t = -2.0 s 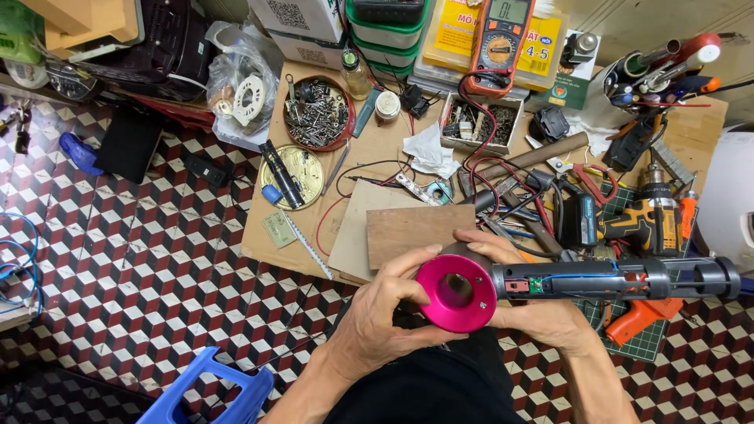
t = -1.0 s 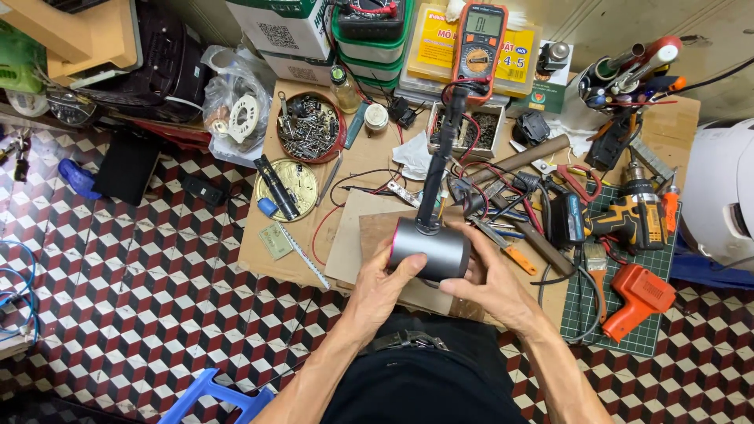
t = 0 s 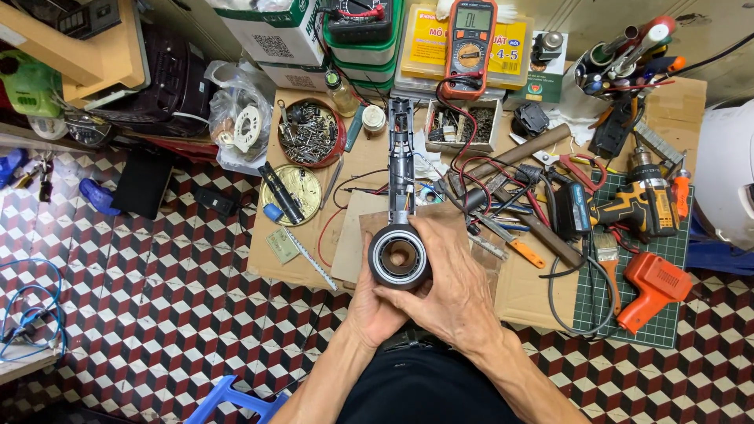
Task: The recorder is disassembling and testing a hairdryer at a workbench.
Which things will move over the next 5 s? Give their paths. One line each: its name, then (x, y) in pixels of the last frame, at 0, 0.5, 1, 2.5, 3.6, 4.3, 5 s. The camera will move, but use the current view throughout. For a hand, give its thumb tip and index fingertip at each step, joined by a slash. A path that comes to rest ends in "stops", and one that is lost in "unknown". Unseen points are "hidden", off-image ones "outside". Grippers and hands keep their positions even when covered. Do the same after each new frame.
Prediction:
grey hairdryer with pink ring: (399, 219) (400, 219) (399, 220) (427, 215) (415, 211) (410, 223) (401, 220)
left hand: (365, 239)/(405, 240) (363, 236)/(410, 238) (365, 239)/(408, 242) (422, 262)/(411, 244) (448, 293)/(413, 211) (467, 289)/(444, 224) (460, 289)/(438, 223)
right hand: (380, 293)/(413, 217) (384, 292)/(419, 218) (383, 293)/(412, 221) (451, 240)/(436, 233) (467, 232)/(432, 234) (466, 237)/(438, 232) (459, 238)/(439, 238)

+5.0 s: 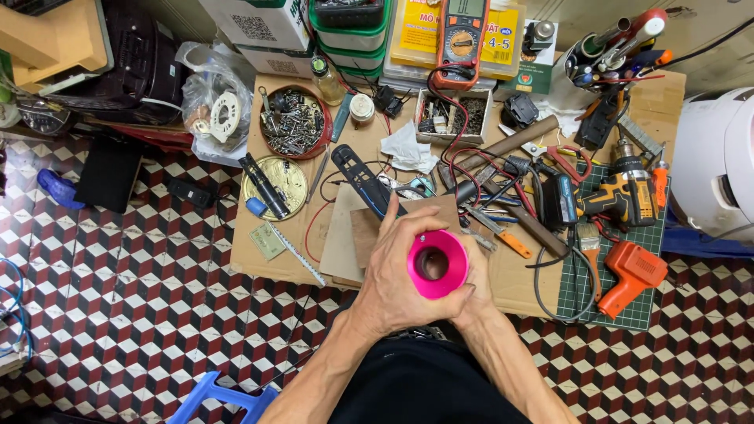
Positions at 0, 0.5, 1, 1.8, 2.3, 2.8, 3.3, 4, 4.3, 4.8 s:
grey hairdryer with pink ring: (401, 219) (398, 211) (368, 210) (361, 225) (351, 240) (353, 243) (408, 242) (401, 239) (409, 236) (413, 226)
orange utility knife: (502, 236) (502, 236) (488, 224) (467, 279) (462, 288) (462, 287) (453, 277) (444, 295) (478, 225) (473, 249)
left hand: (466, 289)/(443, 223) (450, 283)/(440, 229) (429, 277)/(408, 209) (427, 270)/(416, 201) (430, 263)/(411, 207) (434, 263)/(412, 206) (425, 275)/(401, 210) (421, 262)/(398, 201) (443, 267)/(431, 215) (437, 274)/(395, 223)
right hand: (458, 234)/(438, 236) (480, 236)/(456, 240) (499, 237)/(502, 227) (469, 257)/(453, 241) (456, 260)/(445, 238) (457, 258)/(445, 234) (446, 264)/(432, 233) (440, 262)/(427, 230) (444, 238)/(458, 205) (454, 224)/(449, 215)

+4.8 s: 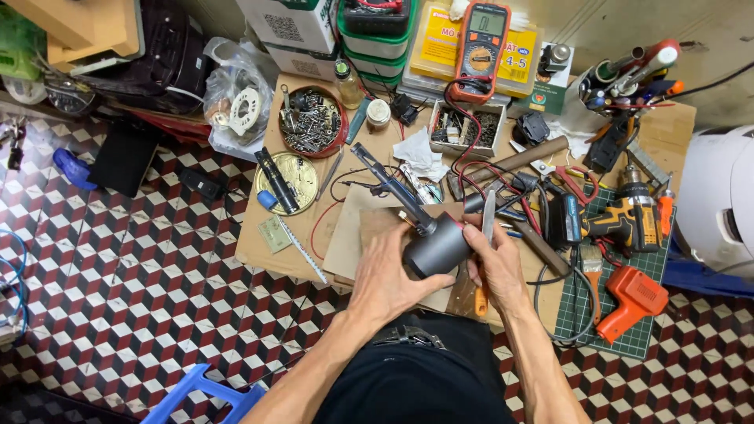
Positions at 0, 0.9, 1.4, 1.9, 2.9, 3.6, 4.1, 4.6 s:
grey hairdryer with pink ring: (426, 228) (409, 222) stops
orange utility knife: (484, 257) (469, 270) (466, 292) (467, 293) (464, 278) stops
left hand: (448, 277)/(410, 224) (427, 267)/(399, 218) (425, 265)/(398, 213) (424, 268)/(400, 210) (424, 270)/(403, 212) (423, 269)/(405, 218) (423, 267)/(404, 221) (429, 265)/(406, 223)
right hand: (468, 230)/(462, 222) (466, 257)/(453, 240) (463, 259)/(446, 239) (458, 261)/(444, 242) (456, 262)/(447, 243) (451, 275)/(454, 245) stops

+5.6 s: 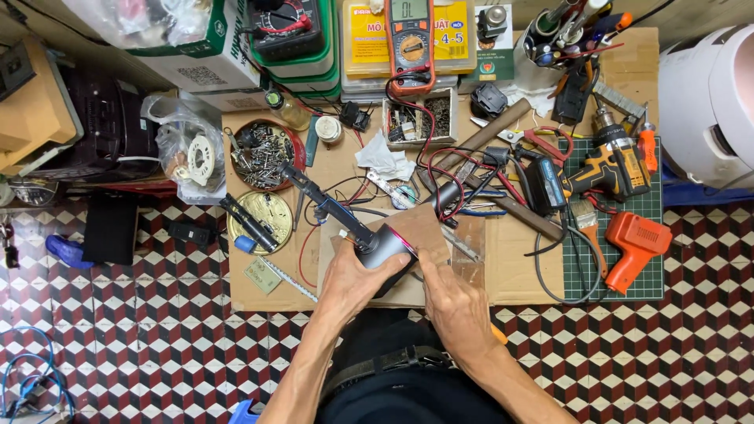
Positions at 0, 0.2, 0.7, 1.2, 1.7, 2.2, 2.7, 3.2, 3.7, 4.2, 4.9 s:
grey hairdryer with pink ring: (369, 240) (369, 239) (356, 233) (342, 255) (338, 237) (338, 238) (338, 238) (338, 238) (338, 238) (349, 251) (346, 254)
orange utility knife: (454, 294) (465, 289) (428, 290) (409, 336) (366, 334) (325, 294) (327, 292) (328, 298) (327, 317) (338, 322) (349, 340)
green-handled knife: hidden hidden hidden hidden hidden hidden (579, 5) outside (637, 94) (448, 268) (419, 303)
left hand: (405, 261)/(372, 240) (401, 261)/(377, 232) (366, 267)/(360, 251) (363, 291)/(374, 289) (337, 285)/(332, 276) (332, 269)/(315, 265) (333, 273)/(316, 272) (334, 275)/(316, 272) (334, 291)/(320, 286) (333, 291)/(320, 276) (332, 291)/(324, 272)
right hand: (431, 279)/(424, 248) (430, 278)/(417, 243) (405, 287)/(399, 256) (389, 309)/(384, 283) (376, 255)/(373, 235) (472, 170)/(462, 171) (566, 15)/outside outside (650, 150)/(626, 134) (433, 243)/(413, 249) (389, 278)/(370, 257)

